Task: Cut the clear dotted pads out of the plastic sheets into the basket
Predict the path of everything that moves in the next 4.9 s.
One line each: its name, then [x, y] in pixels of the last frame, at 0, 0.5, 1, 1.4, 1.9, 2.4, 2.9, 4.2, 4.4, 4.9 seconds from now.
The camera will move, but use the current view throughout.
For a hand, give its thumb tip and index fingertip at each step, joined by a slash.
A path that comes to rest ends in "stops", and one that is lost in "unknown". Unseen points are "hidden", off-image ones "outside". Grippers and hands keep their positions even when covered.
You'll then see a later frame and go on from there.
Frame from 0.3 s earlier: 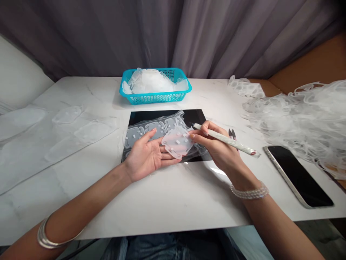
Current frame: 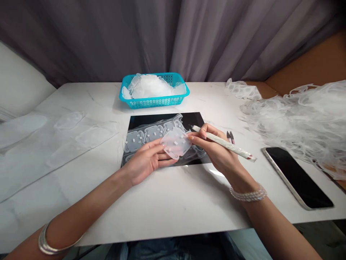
white craft knife: [222, 142] [205, 150] [200, 150] [227, 129] [230, 113] [221, 134] [255, 135] [222, 140] [216, 138] [210, 140]
clear plastic sheet of dotted pads: [151, 136] [160, 146] [158, 146] [167, 143] [164, 141] [162, 138] [160, 140] [155, 141] stops
clear dotted pad: [176, 143] [147, 84] hidden hidden hidden hidden hidden hidden hidden hidden
clear dotted pad: hidden [184, 150] [184, 148] [187, 147] [187, 138] [191, 137] hidden hidden hidden hidden
left hand: [166, 143]/[175, 140] [150, 84]/[142, 78] [181, 115]/[184, 108] [195, 95]/[192, 98] [186, 101]/[188, 96] [188, 159]/[184, 141] [210, 133]/[210, 135] [179, 121]/[189, 120] [179, 120]/[190, 120] [181, 120]/[193, 121]
right hand: [191, 136]/[204, 140] [190, 140]/[197, 141] [193, 144]/[198, 142] [207, 127]/[218, 129] [217, 115]/[224, 112] [208, 126]/[216, 129] [231, 122]/[243, 129] [205, 133]/[213, 135] [200, 133]/[210, 133] [204, 132]/[209, 132]

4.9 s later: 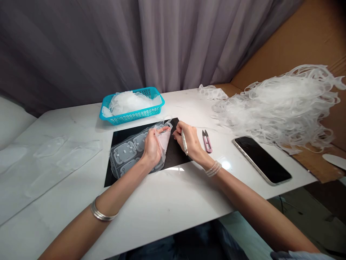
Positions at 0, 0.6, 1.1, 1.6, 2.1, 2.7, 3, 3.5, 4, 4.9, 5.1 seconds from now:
white craft knife: [184, 141] [209, 126] [225, 123] [204, 129] [186, 158] [181, 163] [176, 170] [176, 171] [249, 124] [211, 128] [187, 134]
clear plastic sheet of dotted pads: [138, 152] [141, 151] [148, 148] [145, 151] [141, 153] [141, 153] [141, 153] [141, 153] [140, 153] [115, 157] [115, 157]
clear dotted pad: hidden hidden hidden [170, 144] [167, 143] [167, 143] [167, 143] [167, 142] [218, 122] [179, 123] [155, 140]
clear dotted pad: hidden [158, 132] [160, 130] [155, 133] [152, 134] [152, 134] [152, 134] [152, 134] [157, 133] [141, 133] hidden
clear dotted pad: [141, 142] [143, 141] [146, 141] [140, 143] [140, 146] [140, 146] [140, 146] [140, 146] [140, 143] [129, 146] hidden
left hand: [157, 128]/[168, 126] [180, 128]/[184, 131] [186, 139]/[187, 135] [157, 156]/[159, 142] [154, 161]/[163, 153] [154, 162]/[162, 154] [154, 162]/[161, 154] [153, 163]/[162, 153] [153, 162]/[163, 152] [152, 127]/[171, 128] [141, 126]/[165, 127]
right hand: [178, 134]/[181, 134] [202, 116]/[206, 119] [215, 114]/[223, 117] [190, 115]/[185, 119] [166, 150]/[165, 148] [163, 153]/[161, 154] [163, 156]/[162, 161] [164, 155]/[157, 152] [224, 118]/[226, 113] [188, 116]/[180, 110] [193, 109]/[164, 128]

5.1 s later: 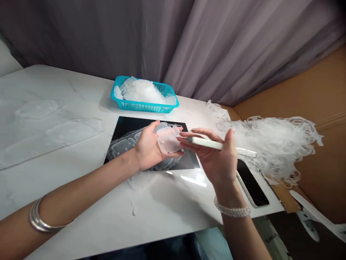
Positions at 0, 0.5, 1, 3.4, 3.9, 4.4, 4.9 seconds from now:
white craft knife: [219, 146] [235, 154] [216, 155] hidden [174, 143] [170, 145] [166, 152]
clear plastic sheet of dotted pads: [136, 147] [136, 147] [136, 147] [148, 147] [148, 152] stops
left hand: [161, 121]/[182, 129] [157, 118]/[181, 127] [158, 120]/[182, 130] [194, 140]/[198, 137] [153, 148]/[158, 141] [153, 148]/[154, 141] [153, 148]/[154, 141]
right hand: [233, 125]/[194, 132] [205, 132]/[212, 147] [184, 140]/[200, 148] unknown

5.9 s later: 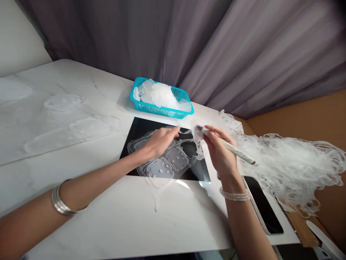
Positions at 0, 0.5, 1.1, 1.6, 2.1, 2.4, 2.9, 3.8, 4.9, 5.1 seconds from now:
white craft knife: [227, 145] [204, 142] [211, 142] [212, 148] [214, 149] [217, 148] [229, 153] [226, 151] [223, 149] [214, 147]
clear dotted pad: [198, 134] [176, 147] [171, 138] [178, 142] [180, 141] [185, 139] [174, 141] [165, 92] hidden hidden
left hand: [179, 128]/[179, 141] [186, 143]/[184, 142] [172, 127]/[175, 126] [175, 129]/[182, 129] [173, 130]/[179, 130] [171, 129]/[175, 128] [169, 125]/[180, 129] [172, 89]/[174, 75] [190, 96]/[189, 90] [184, 94]/[185, 87]
right hand: [210, 131]/[205, 127] [189, 133]/[198, 141] [200, 132]/[206, 139] [191, 140]/[203, 144] [193, 140]/[203, 145] [198, 136]/[208, 144] [214, 133]/[219, 144] [223, 131]/[213, 134] [218, 129]/[207, 135] [209, 132]/[201, 140]

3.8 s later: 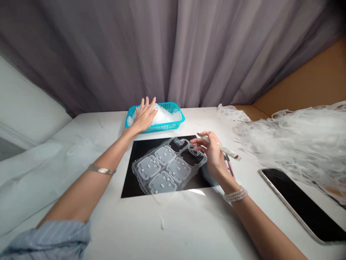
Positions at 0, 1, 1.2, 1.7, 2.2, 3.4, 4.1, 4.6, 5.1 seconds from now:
white craft knife: [220, 147] [216, 147] [207, 147] [207, 147] [185, 158] [172, 180] [229, 142] [210, 143] [187, 144]
clear dotted pad: [165, 155] [165, 155] [165, 155] [166, 152] [160, 155] [157, 154] [197, 139] [167, 161] [166, 162]
left hand: [155, 108]/[154, 96] [175, 106]/[173, 101] [167, 107]/[168, 101] [160, 179]/[169, 164] [166, 186]/[161, 163] [164, 187]/[158, 164] [162, 181]/[158, 162] [167, 157]/[168, 155] [172, 158]/[170, 160]
right hand: [208, 129]/[202, 134] [203, 129]/[196, 137] [196, 134]/[193, 143] [199, 135]/[197, 144] [166, 153]/[166, 152] [158, 167]/[154, 163] [211, 132]/[210, 128] [204, 126]/[181, 140] [172, 148]/[180, 146]

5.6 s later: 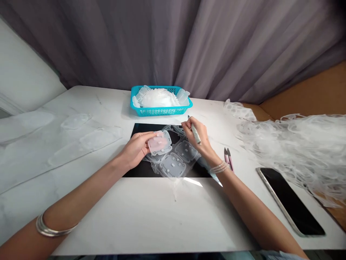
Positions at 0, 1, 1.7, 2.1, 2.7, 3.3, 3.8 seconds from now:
white craft knife: [194, 131] [193, 132] [213, 122] [222, 119] [229, 117] [212, 176] [202, 179]
left hand: [160, 133]/[164, 134] [151, 133]/[159, 132] [149, 131]/[158, 130] unknown
right hand: [184, 125]/[191, 129] [171, 133]/[184, 133] [195, 107]/[193, 119] [204, 100]/[201, 116] [223, 92]/[204, 105] [190, 163]/[184, 158] [184, 165]/[180, 168]

